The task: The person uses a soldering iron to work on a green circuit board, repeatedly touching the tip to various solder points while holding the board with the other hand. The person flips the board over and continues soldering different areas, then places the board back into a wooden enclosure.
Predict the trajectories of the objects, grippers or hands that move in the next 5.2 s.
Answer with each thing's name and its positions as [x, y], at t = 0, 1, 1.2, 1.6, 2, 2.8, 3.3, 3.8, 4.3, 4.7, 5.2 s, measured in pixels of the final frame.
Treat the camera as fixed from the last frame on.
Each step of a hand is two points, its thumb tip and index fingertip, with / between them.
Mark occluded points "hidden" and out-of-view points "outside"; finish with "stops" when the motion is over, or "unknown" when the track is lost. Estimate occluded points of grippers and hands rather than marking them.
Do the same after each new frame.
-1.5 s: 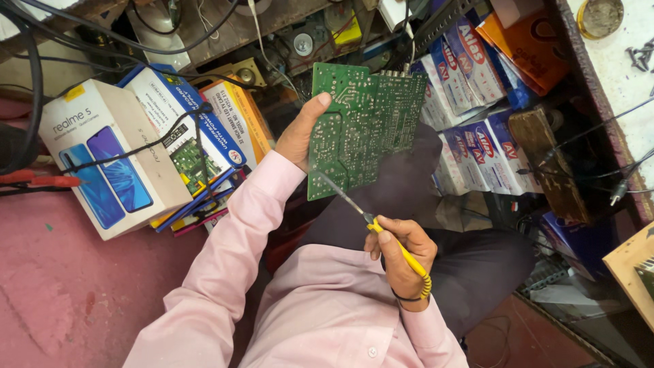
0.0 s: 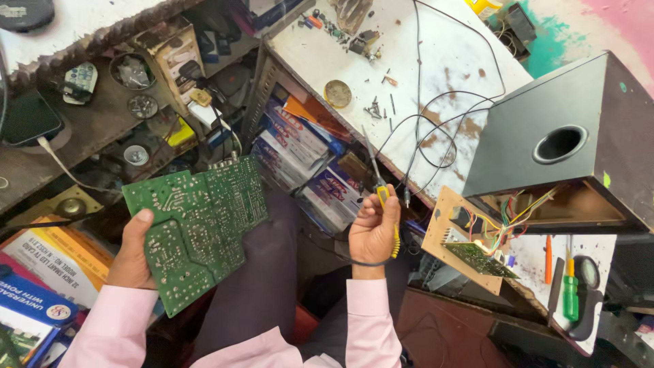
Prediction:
large green circuit board: [196, 230] [205, 216] [206, 217] [207, 217] [206, 216] [195, 226] [197, 223] [210, 214] [208, 217] stops
yellow soldering iron: [382, 191] [251, 311] [250, 307] [255, 306] [259, 301] [385, 195] [374, 207] [257, 299] stops
left hand: [147, 210]/[180, 195] [154, 206]/[193, 194] [154, 205]/[193, 193] [154, 205]/[193, 194] [155, 206]/[194, 195] [147, 211]/[182, 190] [150, 208]/[182, 189] [158, 202]/[193, 195] stops
right hand: [399, 199]/[390, 186] [260, 317]/[253, 302] [259, 315]/[253, 300] [267, 312]/[260, 299] [272, 305]/[264, 294] [398, 201]/[389, 186] [386, 211]/[379, 198] [266, 306]/[262, 292] [260, 310]/[255, 297] [262, 309]/[257, 296] [266, 308]/[259, 295]

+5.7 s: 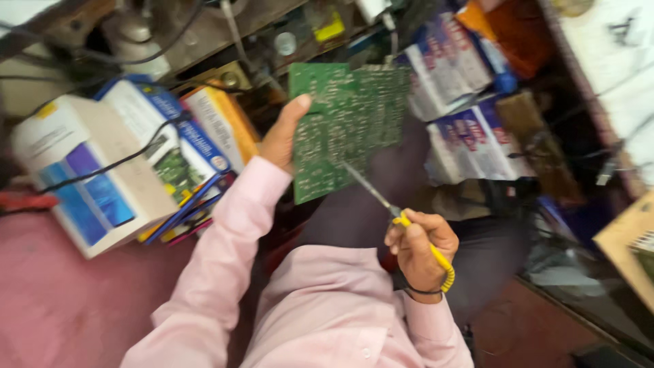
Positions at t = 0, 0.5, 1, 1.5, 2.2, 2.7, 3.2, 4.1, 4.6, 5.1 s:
large green circuit board: [345, 126] [332, 130] [332, 130] [343, 125] [326, 131] [321, 131] [321, 131] [323, 129] stops
yellow soldering iron: [401, 218] [574, 153] [551, 189] [404, 206] [414, 198] [422, 188] [426, 178] [435, 169] stops
left hand: [302, 98]/[331, 100] [296, 99]/[323, 93] [298, 98]/[320, 99] [296, 101]/[327, 98] [269, 108]/[300, 98] [265, 109]/[294, 95] [268, 109]/[293, 94] [272, 105]/[298, 91] [273, 103]/[297, 89] [276, 100]/[301, 88]
right hand: [416, 226]/[411, 213] [603, 168]/[600, 145] [571, 199]/[565, 184] [420, 216]/[413, 200] [427, 206]/[422, 192] [427, 199]/[429, 186] [431, 188]/[432, 174] [453, 170]/[442, 161] [456, 168]/[445, 158] [457, 166]/[446, 155]

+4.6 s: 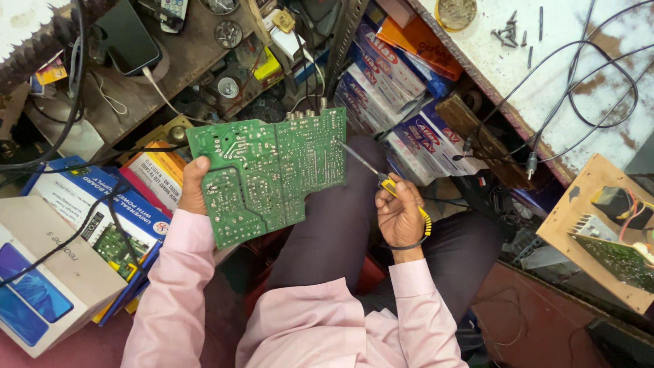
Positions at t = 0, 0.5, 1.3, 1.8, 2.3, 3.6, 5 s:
yellow soldering iron: [387, 184] [388, 183] [386, 183] [385, 184] [385, 185] [498, 135] [399, 192]
right hand: [403, 181]/[392, 173] [403, 179]/[392, 170] [400, 176]/[386, 169] [399, 177]/[389, 169] [398, 177]/[386, 170] [519, 146]/[516, 130] [416, 189]/[408, 179]

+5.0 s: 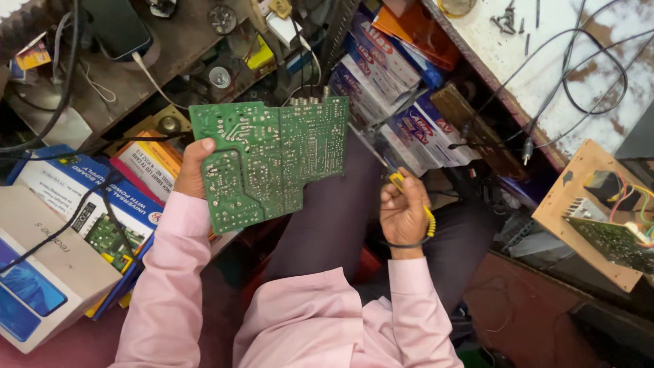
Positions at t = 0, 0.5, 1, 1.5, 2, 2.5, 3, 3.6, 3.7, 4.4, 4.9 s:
yellow soldering iron: [395, 179] [385, 177] [384, 176] [381, 176] [382, 176] [383, 176] [382, 176] [490, 140] [486, 127] [433, 198] [447, 289]
right hand: [413, 176]/[404, 166] [400, 171]/[388, 162] [399, 168]/[386, 160] [394, 167]/[381, 159] [397, 169]/[386, 161] [396, 169]/[384, 160] [394, 172]/[388, 162] [512, 148]/[506, 124] [513, 137]/[507, 114] [458, 205]/[441, 191] [477, 300]/[461, 285]

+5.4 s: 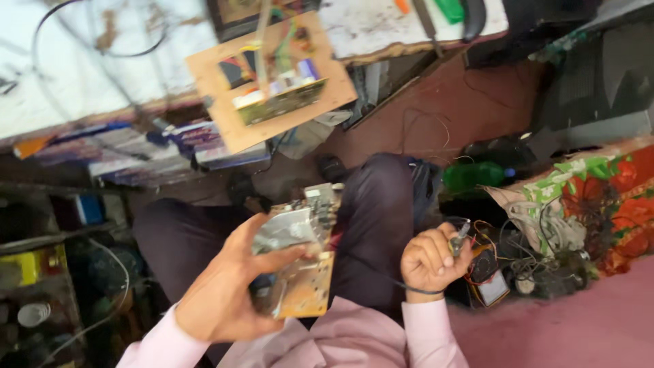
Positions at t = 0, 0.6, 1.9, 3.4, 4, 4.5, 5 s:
yellow soldering iron: [457, 242] [427, 218] [231, 143] [87, 94] [104, 97] [103, 91] [109, 110]
left hand: [279, 315]/[297, 250] [356, 85]/[347, 41] [255, 222]/[187, 200] [239, 226]/[183, 208] stops
right hand: [471, 243]/[459, 241] [442, 218]/[432, 218] [248, 154]/[238, 132] [88, 94]/[80, 76] [104, 96]/[106, 83] [103, 93]/[107, 79] [111, 109]/[112, 96]

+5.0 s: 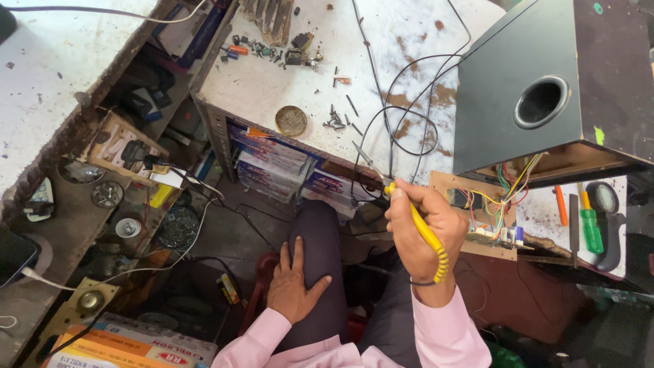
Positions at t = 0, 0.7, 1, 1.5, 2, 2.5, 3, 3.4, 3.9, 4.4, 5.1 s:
yellow soldering iron: [392, 189] [567, 310] [617, 350] [624, 363] [604, 286] [595, 231] [603, 217] [596, 210] stops
wooden panel with small circuit board: [480, 217] [480, 217] [480, 217] [485, 228] [504, 208] [515, 208] stops
left hand: [329, 280]/[296, 236] [325, 272]/[315, 247] [393, 289]/[394, 276] [419, 238]/[429, 224] [452, 206]/[453, 188] [470, 209]/[465, 184] [465, 204]/[468, 187] stops
right hand: [399, 192]/[397, 183] [598, 317]/[574, 303] [642, 359]/[621, 357] outside [640, 296]/[613, 287] [625, 227]/[600, 224] [634, 207]/[609, 211] [625, 200]/[600, 205] [627, 195]/[602, 202] stops

